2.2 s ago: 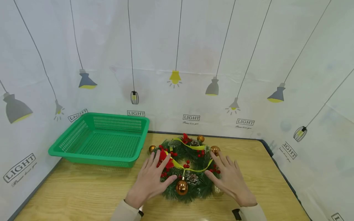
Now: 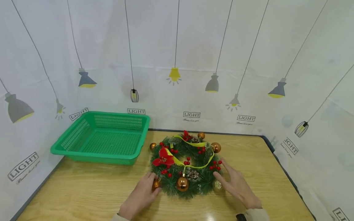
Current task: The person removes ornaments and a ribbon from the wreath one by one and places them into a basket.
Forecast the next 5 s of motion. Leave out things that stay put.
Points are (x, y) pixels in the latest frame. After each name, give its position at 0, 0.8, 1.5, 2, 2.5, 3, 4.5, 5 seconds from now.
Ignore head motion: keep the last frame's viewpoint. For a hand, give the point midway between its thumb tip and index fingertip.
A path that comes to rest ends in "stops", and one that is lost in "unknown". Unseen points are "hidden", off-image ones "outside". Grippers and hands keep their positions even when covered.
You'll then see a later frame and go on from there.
small orange ball ornament: (157, 184) (155, 183) (155, 180) (160, 176) (157, 167) (134, 149) (103, 129) (102, 123)
left hand: (162, 181) (161, 180) (161, 177) (166, 173) (163, 164) (142, 149) (112, 132) (110, 128)
right hand: (216, 162) (206, 168) stops

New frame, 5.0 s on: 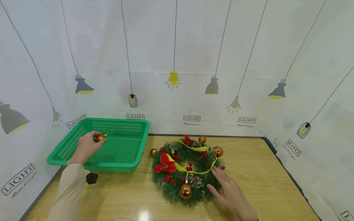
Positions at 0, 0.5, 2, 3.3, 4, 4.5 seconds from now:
small orange ball ornament: (101, 138) (129, 149) stops
left hand: (109, 135) (110, 136) (146, 147) (179, 175) (188, 186) (187, 185)

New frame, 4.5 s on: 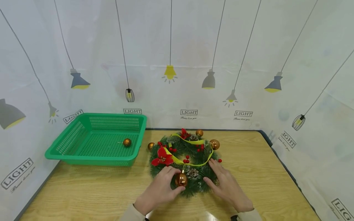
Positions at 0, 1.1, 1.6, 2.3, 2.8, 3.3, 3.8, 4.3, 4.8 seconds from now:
large shiny copper ball ornament: (181, 180) (181, 166) (175, 161) (155, 152) (143, 147) (129, 140) (116, 137) (107, 134) (99, 136)
left hand: (184, 177) (183, 163) (177, 159) (158, 150) (146, 145) (131, 138) (120, 135) (111, 131) (104, 133)

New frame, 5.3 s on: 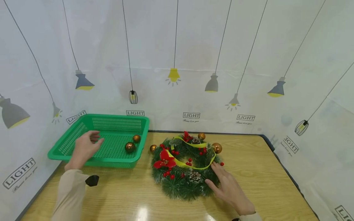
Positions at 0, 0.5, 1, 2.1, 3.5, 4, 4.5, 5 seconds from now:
left hand: (107, 134) (121, 138) (144, 148) (160, 168) (160, 172) (159, 168) (157, 165) (157, 161)
right hand: (207, 168) (206, 168) (206, 168) (211, 167) (216, 168) (215, 172) (212, 175) (209, 178)

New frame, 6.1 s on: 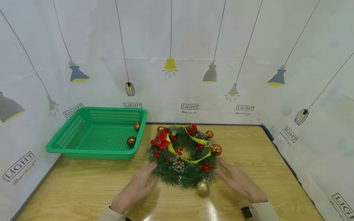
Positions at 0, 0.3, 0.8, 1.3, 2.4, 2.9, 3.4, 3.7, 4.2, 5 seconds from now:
left hand: (159, 168) (161, 169) (162, 170) (162, 170) (159, 166) (158, 163) (158, 162) (158, 160) (158, 157) (158, 164)
right hand: (216, 160) (219, 156) (217, 152) (211, 145) (206, 151) (207, 153) (207, 156) (207, 157) (207, 160) (216, 156)

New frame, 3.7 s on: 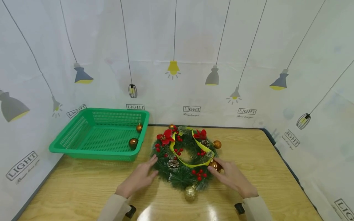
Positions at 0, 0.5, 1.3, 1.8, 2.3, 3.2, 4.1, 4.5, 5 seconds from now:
left hand: (159, 161) (159, 159) (160, 166) (164, 174) (163, 174) (162, 172) (159, 167) (158, 165) (157, 163)
right hand: (208, 160) (208, 163) (217, 159) (213, 156) (214, 155) (214, 156) (214, 158) (213, 160) (213, 162)

